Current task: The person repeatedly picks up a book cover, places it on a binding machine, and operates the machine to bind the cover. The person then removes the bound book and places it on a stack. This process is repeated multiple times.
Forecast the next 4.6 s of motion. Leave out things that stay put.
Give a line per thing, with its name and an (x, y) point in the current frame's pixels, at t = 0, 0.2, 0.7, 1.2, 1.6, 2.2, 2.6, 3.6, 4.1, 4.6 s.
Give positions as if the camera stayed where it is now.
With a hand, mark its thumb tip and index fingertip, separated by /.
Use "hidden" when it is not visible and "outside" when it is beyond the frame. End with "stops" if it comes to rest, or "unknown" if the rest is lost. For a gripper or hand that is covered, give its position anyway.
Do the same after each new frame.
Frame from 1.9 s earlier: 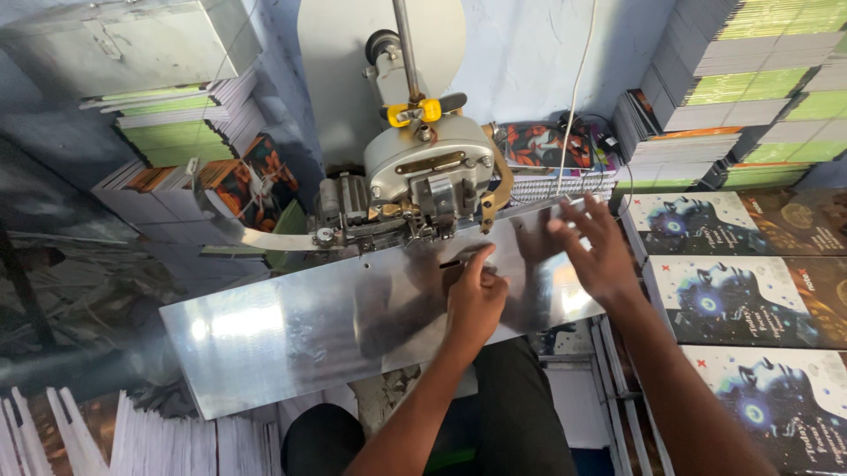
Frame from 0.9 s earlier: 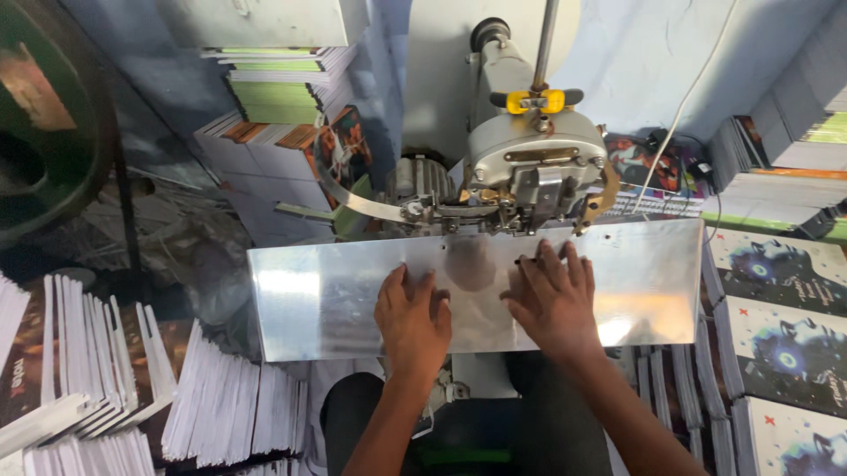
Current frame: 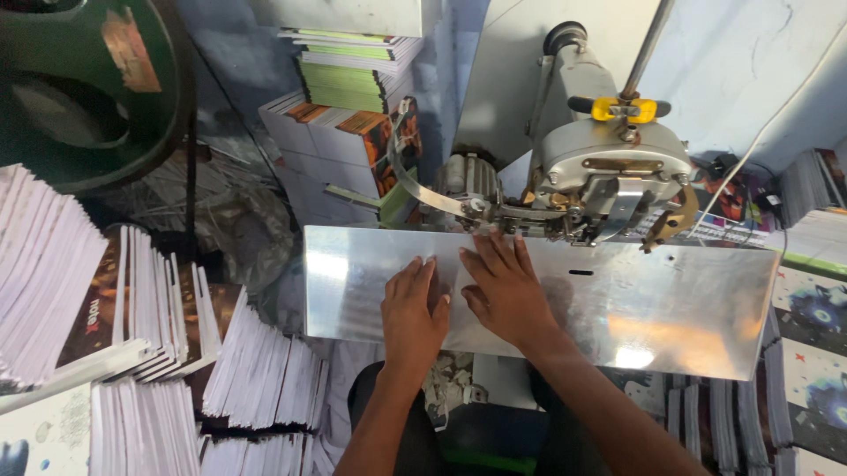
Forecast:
notebook with blue futuristic face cover: (37, 443) (37, 443) (37, 443) (37, 443) (37, 443) outside outside outside (219, 413) (328, 359)
left hand: (445, 298)/(430, 259) (429, 299)/(413, 259) (278, 311)/(242, 277) (136, 403)/(72, 378) outside outside outside outside/(233, 465) (281, 396)/(256, 373) (315, 315)/(293, 272)
right hand: (466, 292)/(464, 252) (449, 289)/(447, 237) (434, 283)/(439, 222) (427, 279)/(440, 222) (421, 281)/(438, 221) (383, 303)/(396, 251) (276, 363)/(289, 323) (231, 434)/(231, 427) (341, 380)/(332, 367) (415, 348)/(404, 338)

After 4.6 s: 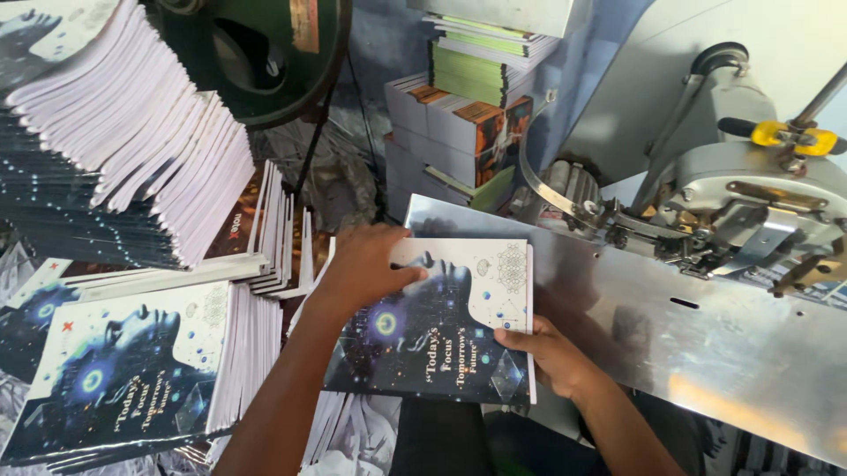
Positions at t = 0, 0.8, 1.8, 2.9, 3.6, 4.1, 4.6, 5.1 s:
notebook with blue futuristic face cover: (430, 317) (467, 316) (467, 293) (415, 258) (430, 242) (456, 257) (468, 268) (491, 280)
left hand: (419, 277)/(406, 235) (447, 273)/(448, 238) (391, 313)/(393, 291) (325, 271)/(333, 264) (349, 230)/(352, 220) (397, 202)/(396, 200) (413, 217)/(402, 214) (435, 228)/(416, 206)
right hand: (499, 334)/(487, 324) (535, 335)/(520, 325) (539, 317)/(523, 310) (508, 332)/(490, 309) (503, 275)/(495, 259) (537, 246)/(536, 256) (541, 252)/(555, 276) (568, 260)/(585, 280)

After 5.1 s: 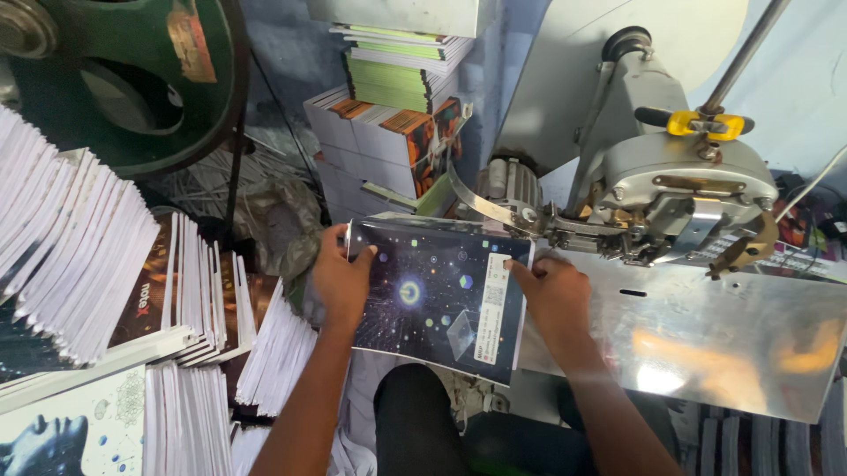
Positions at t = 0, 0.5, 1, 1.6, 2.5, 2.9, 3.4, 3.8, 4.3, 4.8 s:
notebook with blue futuristic face cover: (437, 297) (473, 303) (508, 309) (546, 317) (567, 317) (568, 317) (596, 325) (625, 330) (632, 334) (634, 335)
left hand: (373, 250)/(348, 230) (406, 257)/(394, 232) (439, 261)/(426, 236) (480, 269)/(469, 243) (499, 272)/(488, 246) (500, 272)/(490, 248) (526, 278)/(515, 253) (551, 287)/(544, 259) (557, 291)/(550, 261) (550, 292)/(551, 263)
right hand: (509, 265)/(529, 281) (548, 273)/(565, 285) (589, 277)/(599, 291) (635, 288)/(655, 296) (654, 296)/(671, 260) (656, 295)/(671, 259) (652, 301)/(669, 259) (644, 302)/(669, 259) (652, 304)/(680, 263) (652, 305)/(683, 263)

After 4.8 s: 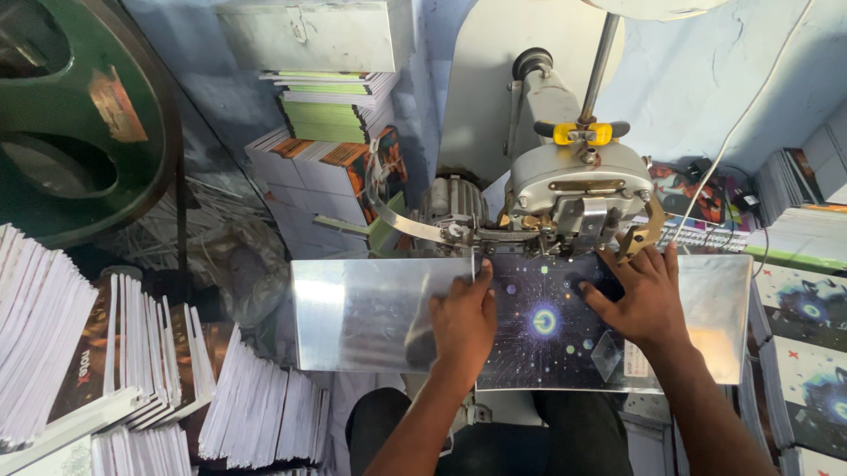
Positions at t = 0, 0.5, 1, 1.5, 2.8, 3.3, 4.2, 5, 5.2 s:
notebook with blue futuristic face cover: (570, 321) (604, 321) (617, 323) (627, 323) (636, 327) (675, 322) (797, 322) outside (840, 282)
left hand: (490, 294)/(487, 265) (522, 295)/(521, 266) (527, 295)/(532, 275) (538, 297)/(543, 273) (544, 318)/(547, 275) (587, 343)/(574, 278) (788, 310)/(757, 297) (787, 262)/(786, 280) (762, 256)/(756, 276)
right hand: (583, 291)/(604, 248) (578, 291)/(588, 253) (589, 297)/(596, 253) (601, 295)/(610, 253) (644, 308)/(637, 258) (675, 290)/(671, 252) (838, 298)/(835, 301) (768, 364)/(809, 311) (785, 367)/(805, 319)

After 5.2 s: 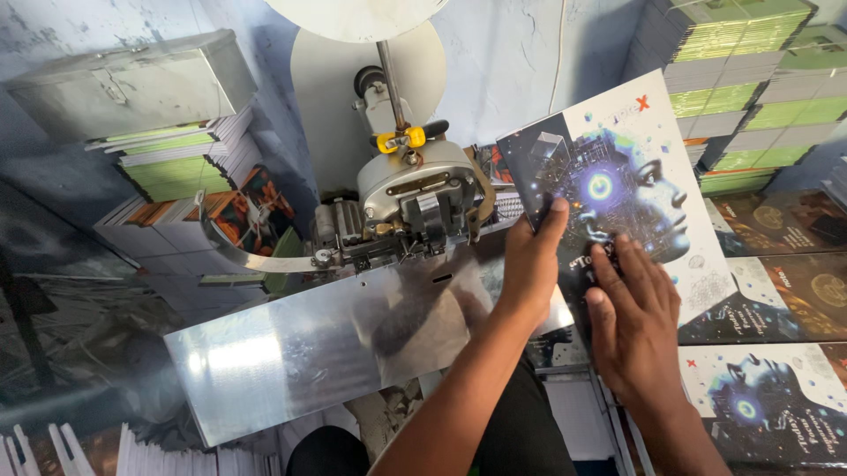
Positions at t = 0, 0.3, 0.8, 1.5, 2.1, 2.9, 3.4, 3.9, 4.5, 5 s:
notebook with blue futuristic face cover: (613, 212) (594, 206) (612, 205) (671, 198) (706, 242) (625, 255) hidden hidden hidden hidden
left hand: (560, 206)/(565, 223) (538, 200)/(536, 228) (541, 198)/(539, 219) (552, 217)/(542, 207) (518, 271)/(515, 263) (505, 275)/(505, 269) (501, 274)/(504, 269) (501, 275)/(505, 269) (499, 292)/(479, 254) (398, 322)/(386, 293)
right hand: (595, 292)/(599, 248) (631, 286)/(694, 264) (648, 305)/(640, 286) (691, 300)/(702, 286) (726, 320)/(734, 309) (631, 292)/(634, 287) (623, 287)/(635, 297) (618, 220)/(660, 214) (521, 260)/(536, 226) (467, 305)/(476, 260)

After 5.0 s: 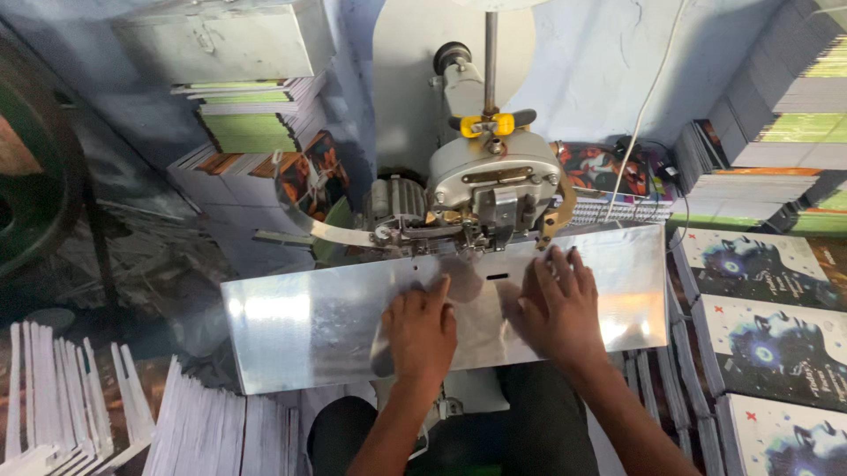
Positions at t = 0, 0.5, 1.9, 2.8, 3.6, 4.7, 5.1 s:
notebook with blue futuristic face cover: hidden hidden outside outside outside (178, 473) (208, 434)
left hand: (449, 310)/(442, 278) (388, 322)/(374, 293) outside outside outside (130, 438)/(71, 403) (167, 391)/(155, 358)
right hand: (522, 305)/(541, 261) (461, 311)/(458, 275) (382, 306)/(378, 256) (315, 356)/(307, 315) (150, 469)/(171, 473) (292, 409)/(280, 396) (327, 376)/(314, 363)

